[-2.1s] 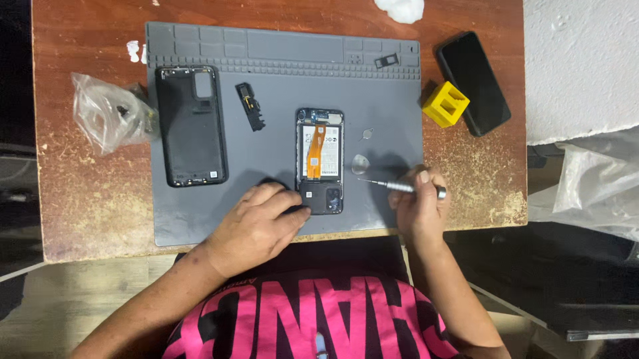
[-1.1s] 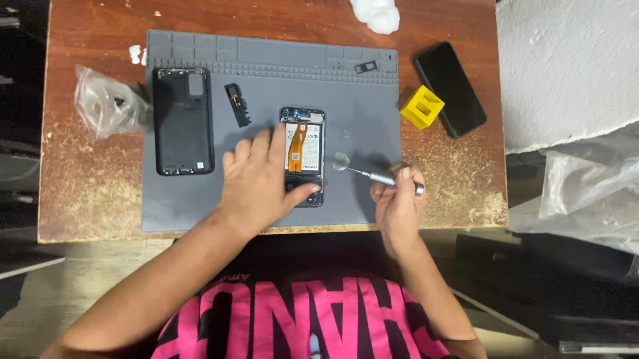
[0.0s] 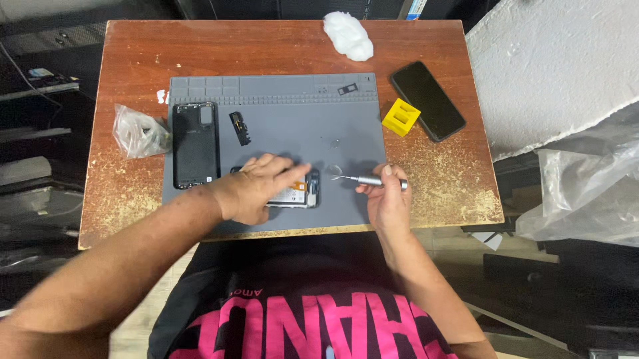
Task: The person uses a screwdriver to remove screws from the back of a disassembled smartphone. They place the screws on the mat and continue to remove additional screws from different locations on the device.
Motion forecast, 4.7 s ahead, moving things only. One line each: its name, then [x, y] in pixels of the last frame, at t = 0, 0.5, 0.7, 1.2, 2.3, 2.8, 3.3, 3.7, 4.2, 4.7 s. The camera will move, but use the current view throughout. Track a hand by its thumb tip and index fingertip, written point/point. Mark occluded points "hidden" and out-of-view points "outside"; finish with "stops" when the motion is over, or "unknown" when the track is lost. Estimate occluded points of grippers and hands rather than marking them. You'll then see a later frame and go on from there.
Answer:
opened smartphone with exposed battery: [284, 191] [295, 194] [293, 189] [290, 180] [287, 177] [287, 158] stops
silver precision screwdriver: [371, 181] [371, 182] [372, 183] [383, 178] [339, 166] stops
small black phone speaker cover: [240, 128] [240, 128] [240, 128] hidden [255, 185] [255, 178] [248, 177] [271, 190] [275, 196] [281, 194]
left hand: [263, 207]/[308, 165] [273, 195]/[316, 209] [291, 194]/[319, 209] [263, 139]/[300, 149] [266, 184]/[266, 181] [252, 178]/[255, 169] [247, 179]/[246, 177] [261, 192]/[260, 189] [275, 207]/[276, 188] [268, 199]/[271, 196]
right hand: [389, 167]/[384, 179] [388, 169]/[382, 180] [390, 170]/[384, 181] [400, 166]/[390, 176] [297, 216]/[299, 181] [292, 194]/[290, 166] [291, 204]/[289, 174] [295, 200]/[294, 179] [282, 194]/[275, 184] [291, 200]/[289, 193]

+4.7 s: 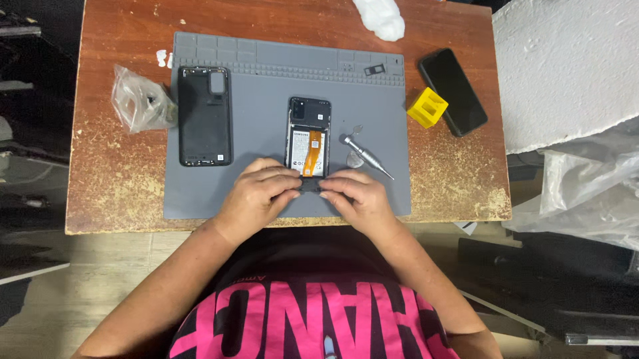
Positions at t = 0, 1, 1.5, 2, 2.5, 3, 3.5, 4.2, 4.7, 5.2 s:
silver precision screwdriver: [367, 157] [367, 157] [367, 157] [366, 155] [396, 82] [373, 76] [385, 83] [369, 174] stops
small black phone speaker cover: [309, 184] [309, 176] [310, 176] [316, 173] stops
left hand: [297, 189]/[301, 186] [292, 194]/[297, 191] [291, 205]/[302, 187] [309, 198]/[316, 191] [310, 198]/[318, 190] [308, 189]/[321, 181] [312, 196]/[318, 186] [319, 186]/[321, 178] stops
right hand: [321, 192]/[320, 184] [321, 189]/[320, 188] [327, 193]/[321, 187] [360, 160]/[366, 143] [384, 84]/[391, 79] [359, 76]/[371, 71] [381, 78]/[393, 76] [366, 172]/[374, 166] [361, 175]/[370, 168] [361, 176]/[370, 170]

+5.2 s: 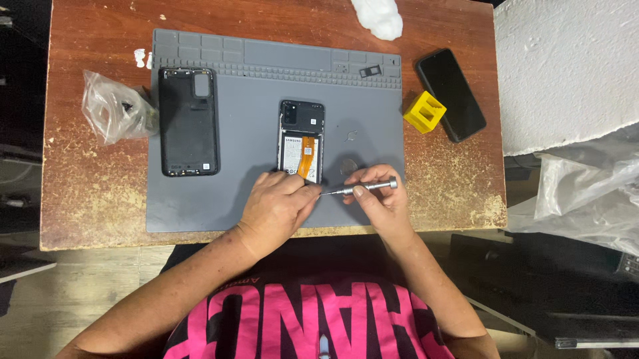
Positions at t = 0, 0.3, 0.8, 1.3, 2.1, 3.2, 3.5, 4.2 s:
silver precision screwdriver: [360, 187] [362, 195] [356, 203] [354, 204] [357, 203] [356, 206] [356, 207] [350, 208]
left hand: [315, 197]/[316, 193] [306, 205]/[309, 199] [307, 208]/[308, 202] [308, 210]/[308, 205] [263, 178]/[266, 175] [317, 204]/[318, 200] [311, 200]/[311, 198] [307, 200]/[307, 199]
right hand: [356, 188]/[365, 181] [351, 199]/[365, 192] [343, 204]/[360, 197] [341, 207]/[358, 199] [345, 206]/[359, 198] [348, 212]/[364, 204] [347, 213]/[363, 204] [338, 212]/[353, 204]

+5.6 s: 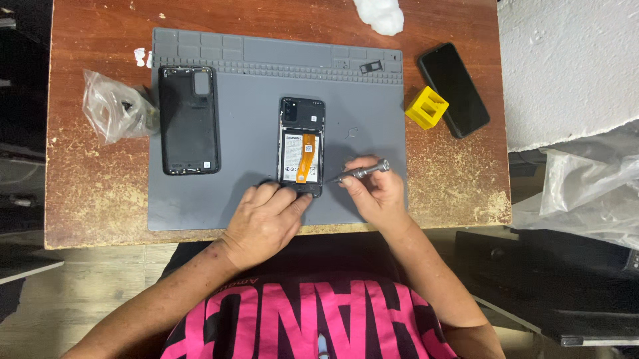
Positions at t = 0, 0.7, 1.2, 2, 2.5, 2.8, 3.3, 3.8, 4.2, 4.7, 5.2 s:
silver precision screwdriver: [358, 173] [356, 174] [355, 175] [355, 176] [337, 181] [341, 180] [341, 175] [341, 166] [338, 168] [338, 162] [337, 161]
left hand: [300, 212]/[307, 200] [299, 213]/[307, 199] [298, 213]/[307, 198] [297, 213]/[307, 199] [298, 213]/[308, 201] [304, 194]/[305, 189] [324, 188]/[319, 182] [316, 157]/[330, 153] [345, 181]/[352, 162] [337, 177]/[334, 167] [338, 176]/[332, 167]
right hand: [345, 176]/[350, 165] [339, 179]/[344, 170] [337, 181]/[341, 171] [335, 180]/[340, 170] [316, 184]/[327, 173] [311, 180]/[336, 177] [311, 184]/[338, 179] [330, 174]/[337, 167] [322, 181]/[343, 167] [323, 186]/[334, 165] [320, 188]/[328, 166]

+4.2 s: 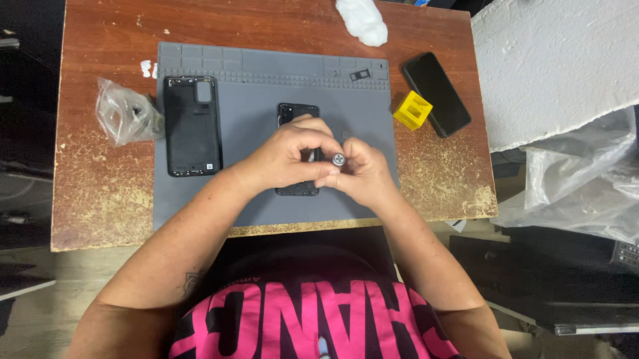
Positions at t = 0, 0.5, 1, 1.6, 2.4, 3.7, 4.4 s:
silver precision screwdriver: [333, 165] [333, 160] [332, 159] [330, 162] [333, 163] [335, 169] [352, 160]
left hand: [341, 174]/[346, 157] [333, 173]/[330, 164] [334, 172]/[327, 164] [329, 170]/[327, 169] [332, 175]/[329, 165] [331, 173]/[330, 175] [312, 204]/[319, 191]
right hand: [319, 178]/[338, 165] [320, 185]/[329, 164] [316, 187]/[323, 165] [322, 181]/[327, 173] [312, 189]/[325, 164] [325, 187]/[329, 173] [337, 166]/[346, 154]

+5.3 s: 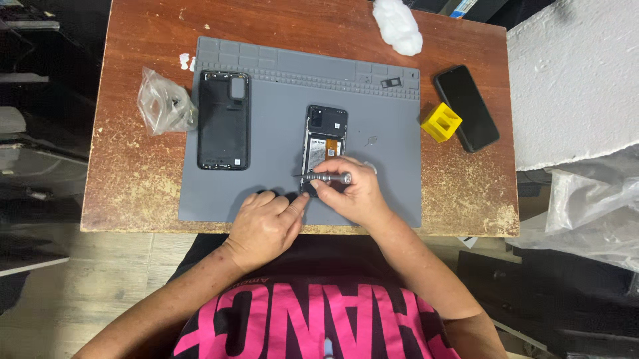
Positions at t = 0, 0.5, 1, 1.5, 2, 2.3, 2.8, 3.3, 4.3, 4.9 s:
silver precision screwdriver: [324, 177] [350, 181] [350, 195] [356, 198] [361, 203] [359, 205] [359, 209] [357, 210] [361, 198] [361, 200]
left hand: [300, 215]/[305, 198] [300, 213]/[306, 198] [307, 213]/[312, 198] [305, 212]/[312, 197] [305, 213]/[311, 198] [305, 213]/[312, 198] [305, 213]/[311, 199] [310, 213]/[318, 196] stops
right hand: [313, 181]/[315, 169] [343, 186]/[349, 171] [343, 200]/[353, 187] [351, 204]/[360, 192] [352, 204]/[361, 192] [350, 206]/[357, 196] [347, 209]/[355, 201] [346, 209]/[353, 202] [355, 203]/[361, 192] [352, 204]/[359, 193]

